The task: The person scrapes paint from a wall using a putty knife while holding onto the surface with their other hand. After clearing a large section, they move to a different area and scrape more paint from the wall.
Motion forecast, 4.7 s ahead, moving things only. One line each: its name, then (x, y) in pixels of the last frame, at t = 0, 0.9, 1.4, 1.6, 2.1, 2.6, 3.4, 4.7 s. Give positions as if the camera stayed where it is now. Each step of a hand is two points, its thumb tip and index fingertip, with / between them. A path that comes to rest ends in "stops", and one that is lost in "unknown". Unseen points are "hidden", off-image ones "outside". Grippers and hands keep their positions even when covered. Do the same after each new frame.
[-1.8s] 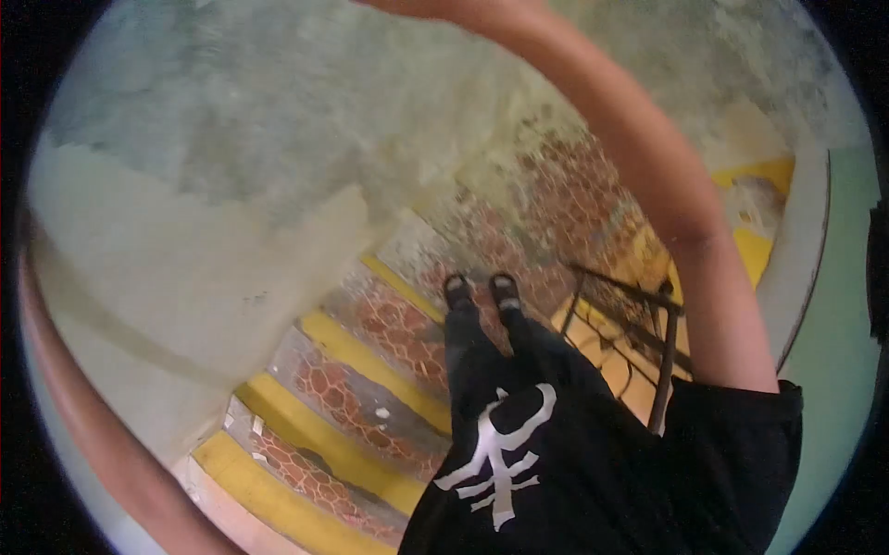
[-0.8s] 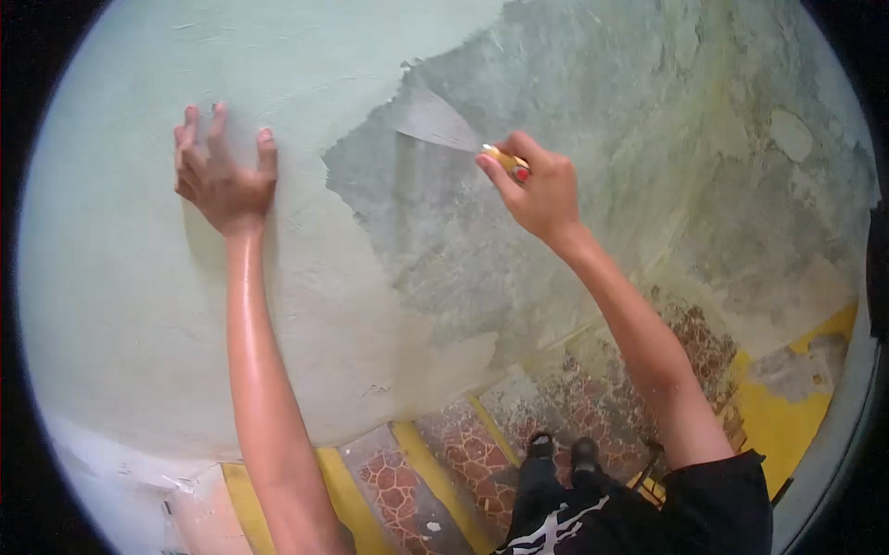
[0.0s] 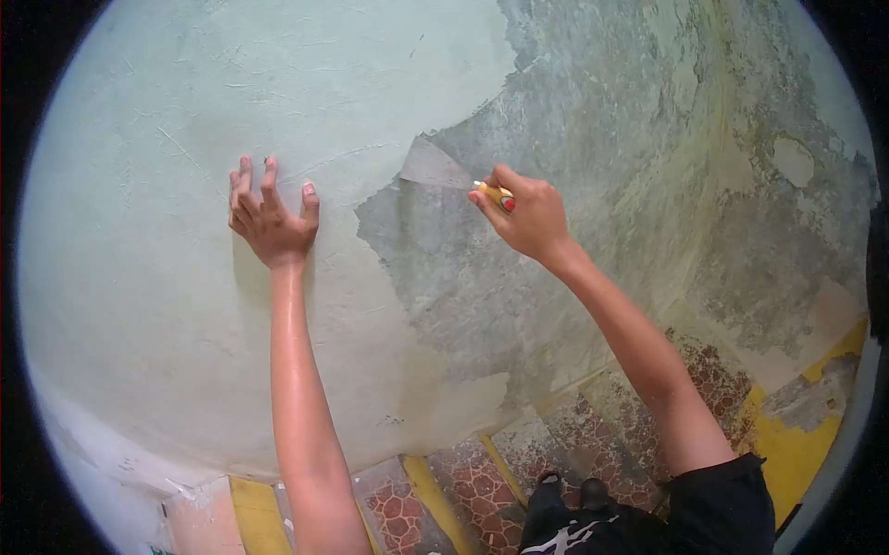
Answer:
putty knife with yellow handle: (457, 178) (457, 184) (455, 183) (463, 188) (456, 186) (446, 189) (456, 206) (425, 204)
right hand: (475, 193)/(496, 191) (476, 200)/(497, 199) (473, 197)/(494, 197) (475, 201)/(496, 198) (476, 201)/(500, 202) (463, 204)/(486, 205) (472, 221)/(492, 221) (444, 221)/(466, 221)

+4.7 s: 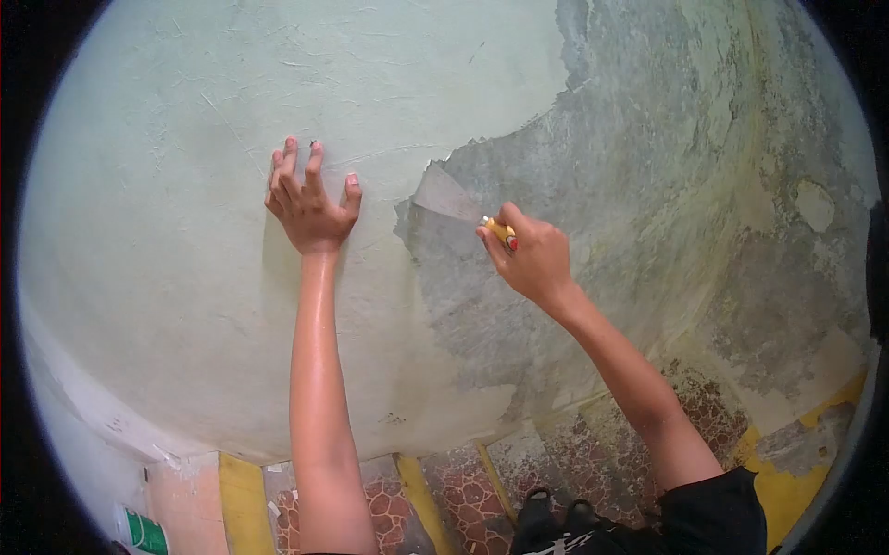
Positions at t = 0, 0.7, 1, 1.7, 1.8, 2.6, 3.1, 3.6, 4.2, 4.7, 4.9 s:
putty knife with yellow handle: (468, 210) (459, 216) (456, 223) (460, 232) (452, 229) (452, 225) (460, 236) (450, 228) (445, 224) (450, 228) (452, 233)
right hand: (485, 229)/(506, 232) (476, 235)/(497, 235) (473, 241)/(492, 241) (472, 248)/(493, 248) (468, 247)/(489, 247) (468, 246)/(487, 249) (466, 255)/(486, 258) (462, 249)/(483, 254) (458, 245)/(479, 250) (457, 249)/(479, 254) (463, 254)/(484, 259)

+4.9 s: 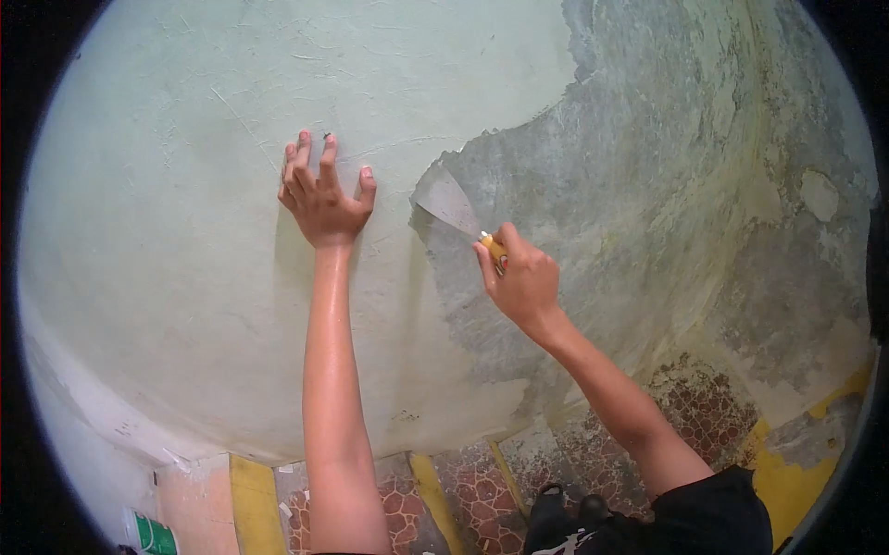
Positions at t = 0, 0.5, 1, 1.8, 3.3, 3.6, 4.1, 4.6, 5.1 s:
putty knife with yellow handle: (468, 223) (462, 216) (473, 216) (493, 196) (506, 175) (497, 167) (481, 166) (468, 164) (490, 158)
right hand: (479, 243)/(501, 248) (475, 239)/(496, 242) (481, 233)/(503, 234) (503, 215)/(524, 215) (522, 188)/(542, 182) (515, 182)/(534, 171) (506, 179)/(521, 165) (497, 173)/(510, 160) (511, 166)/(520, 153)

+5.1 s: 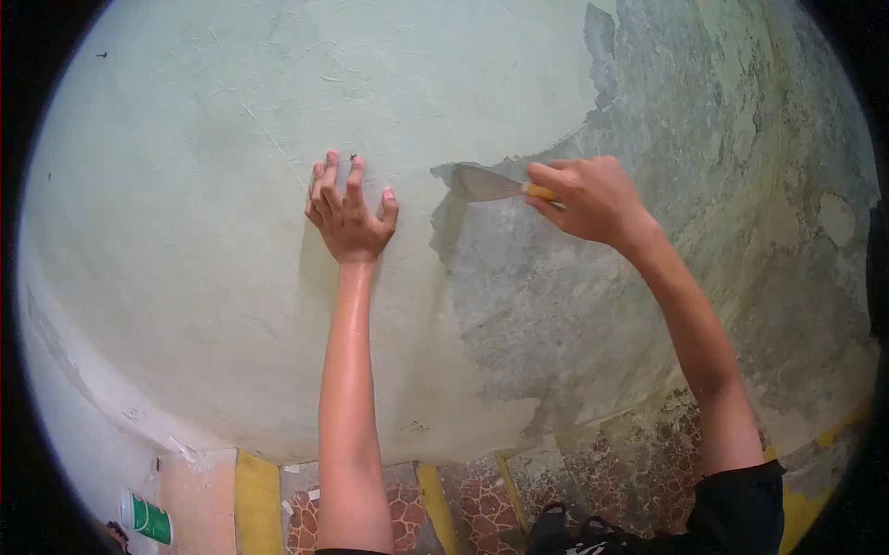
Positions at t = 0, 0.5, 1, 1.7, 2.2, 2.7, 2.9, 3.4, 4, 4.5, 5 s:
putty knife with yellow handle: (508, 187) (490, 198) (508, 202) (507, 201) (481, 197) (455, 253) (505, 204) (595, 371) (647, 430) (675, 462) (612, 296)
left hand: (383, 190)/(361, 158) (383, 190)/(359, 158) (383, 189)/(361, 159) (383, 189)/(360, 157) (383, 190)/(360, 157) (381, 190)/(359, 159) (382, 189)/(359, 157) (402, 196)/(394, 152) (538, 405)/(537, 374) (523, 498)/(516, 488) (428, 413)/(420, 401)
right hand: (528, 196)/(538, 183) (513, 209)/(526, 196) (525, 210)/(536, 199) (523, 209)/(536, 199) (505, 201)/(515, 192) (476, 250)/(480, 240) (521, 216)/(530, 207) (598, 379)/(598, 364) (678, 521)/(685, 506) (677, 478)/(690, 463) (618, 327)/(625, 305)

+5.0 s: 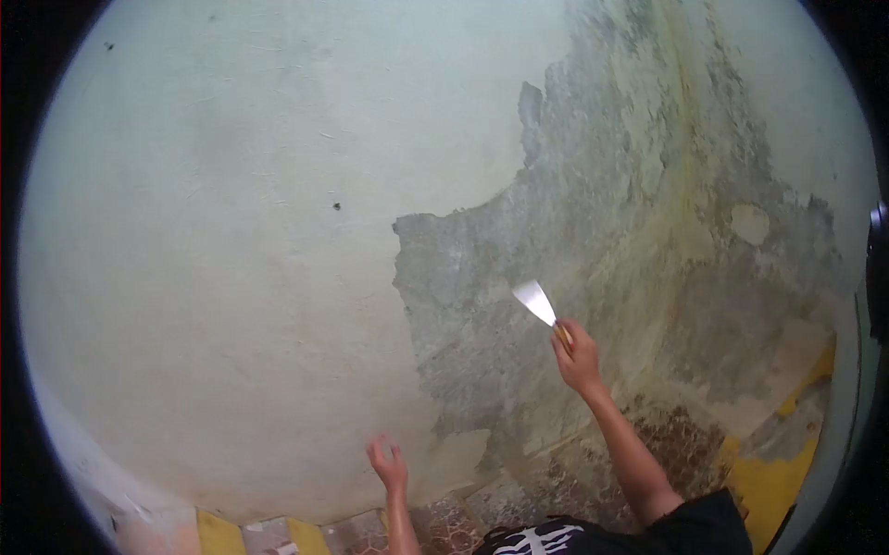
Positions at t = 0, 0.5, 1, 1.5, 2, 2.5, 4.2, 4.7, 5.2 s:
putty knife with yellow handle: (547, 314) (475, 258) (471, 252) (458, 262) (422, 256) (418, 232) (463, 258) (467, 253) (452, 253)
left hand: (394, 446)/(385, 436) (328, 304)/(295, 280) (326, 305)/(296, 281) (326, 302)/(296, 281) (332, 298)/(299, 278) (337, 302)/(299, 278) (345, 361)/(335, 352) (362, 274)/(346, 244) (362, 276)/(345, 247)
right hand: (556, 337)/(559, 319) (482, 284)/(483, 266) (470, 281)/(473, 265) (458, 287)/(463, 270) (424, 285)/(429, 267) (425, 260)/(427, 245) (468, 287)/(469, 266) (483, 274)/(478, 259) (474, 261)/(465, 254)

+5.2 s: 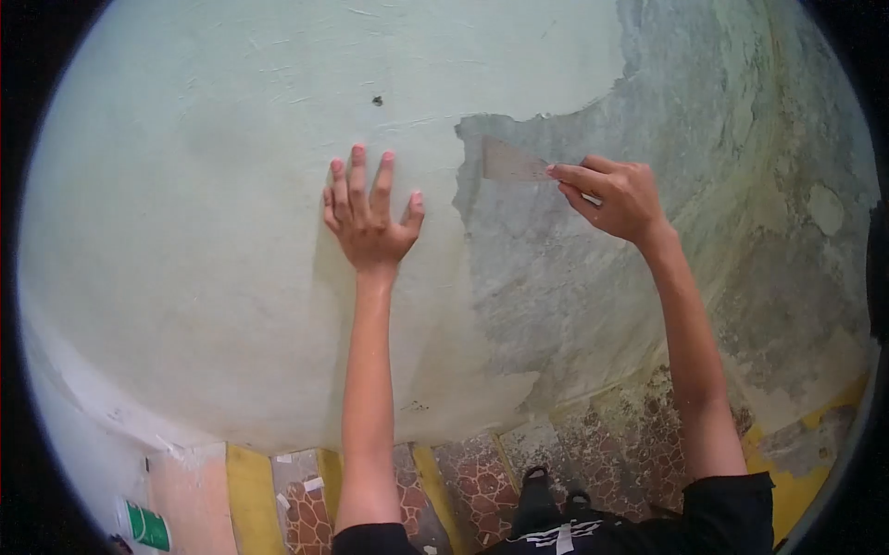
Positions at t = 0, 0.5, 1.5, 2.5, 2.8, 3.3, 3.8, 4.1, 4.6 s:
putty knife with yellow handle: (536, 169) (520, 167) (509, 174) (525, 161) (532, 154) (538, 144) (520, 140) (519, 138) (503, 160)
left hand: (413, 193)/(390, 155) (404, 192)/(386, 156) (403, 193)/(386, 156) (403, 191)/(385, 155) (403, 192)/(385, 154) (399, 194)/(385, 158) (401, 193)/(386, 158) (400, 194)/(385, 156) (391, 191)/(379, 158)
right hand: (566, 184)/(554, 173) (553, 179)/(542, 172) (544, 177)/(530, 173) (550, 168)/(538, 165) (554, 162)/(544, 158) (562, 145)/(555, 141) (549, 145)/(553, 136) (543, 145)/(546, 133) (520, 154)/(520, 139)

